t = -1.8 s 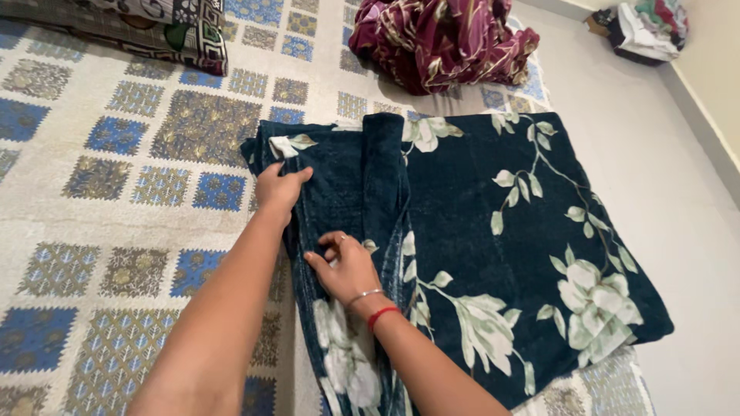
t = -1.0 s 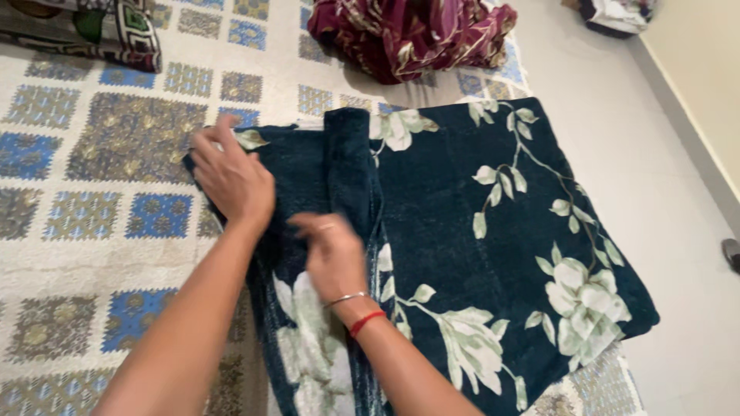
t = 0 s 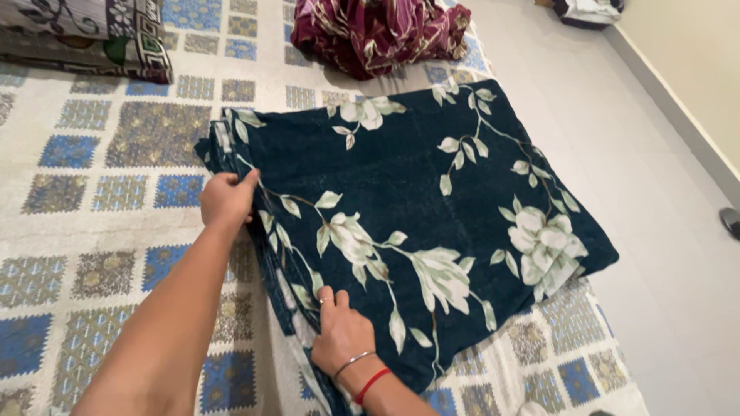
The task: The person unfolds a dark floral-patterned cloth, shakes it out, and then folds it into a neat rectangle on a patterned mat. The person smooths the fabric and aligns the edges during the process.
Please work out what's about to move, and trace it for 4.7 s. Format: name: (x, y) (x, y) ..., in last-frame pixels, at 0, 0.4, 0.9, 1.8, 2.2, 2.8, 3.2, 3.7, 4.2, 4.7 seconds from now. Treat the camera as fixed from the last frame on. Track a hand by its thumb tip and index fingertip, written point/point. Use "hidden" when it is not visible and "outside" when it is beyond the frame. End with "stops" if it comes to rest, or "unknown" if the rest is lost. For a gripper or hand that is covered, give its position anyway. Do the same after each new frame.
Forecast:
dark teal floral cloth: (407, 220) (398, 229) (399, 231) (399, 219) (385, 216) (385, 223) (376, 215) (369, 193) (380, 197) (400, 189)
left hand: (256, 177)/(241, 184) (256, 183)/(235, 174) (301, 222)/(295, 178) outside/(378, 358) (333, 411)/(361, 368) (363, 414)/(379, 361) (366, 402)/(364, 356) (424, 337)/(444, 274) (495, 293)/(499, 247) (519, 277)/(526, 237)
right hand: (325, 335)/(323, 299) (340, 380)/(334, 343) (347, 407)/(360, 379) (472, 293)/(478, 314) (478, 288)/(482, 294) (480, 290)/(484, 291) (492, 293)/(496, 297) (534, 270)/(547, 268) (554, 256)/(552, 260) (572, 270)/(579, 263)

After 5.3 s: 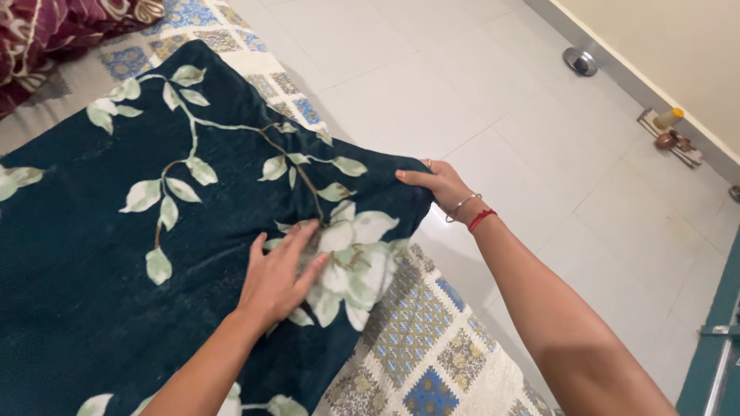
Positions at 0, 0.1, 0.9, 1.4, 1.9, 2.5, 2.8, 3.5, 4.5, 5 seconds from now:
dark teal floral cloth: (127, 272) (137, 271) (133, 283) (164, 279) (158, 295) (184, 286) (173, 281) (162, 289) (148, 325) (152, 320)
left hand: (327, 259)/(315, 224) (324, 249)/(313, 214) (274, 223)/(263, 197) (260, 193)/(246, 171) (233, 174)/(215, 148) (214, 125)/(167, 101) (200, 186)/(183, 156) (101, 221)/(77, 187) outside outside
right hand: (401, 174)/(399, 181) (396, 172)/(396, 179) (286, 232)/(288, 216) (280, 203)/(273, 189) (239, 161)/(247, 133) (235, 152)/(231, 114) (226, 154)/(223, 113) (114, 219)/(127, 172) (1, 382)/outside outside

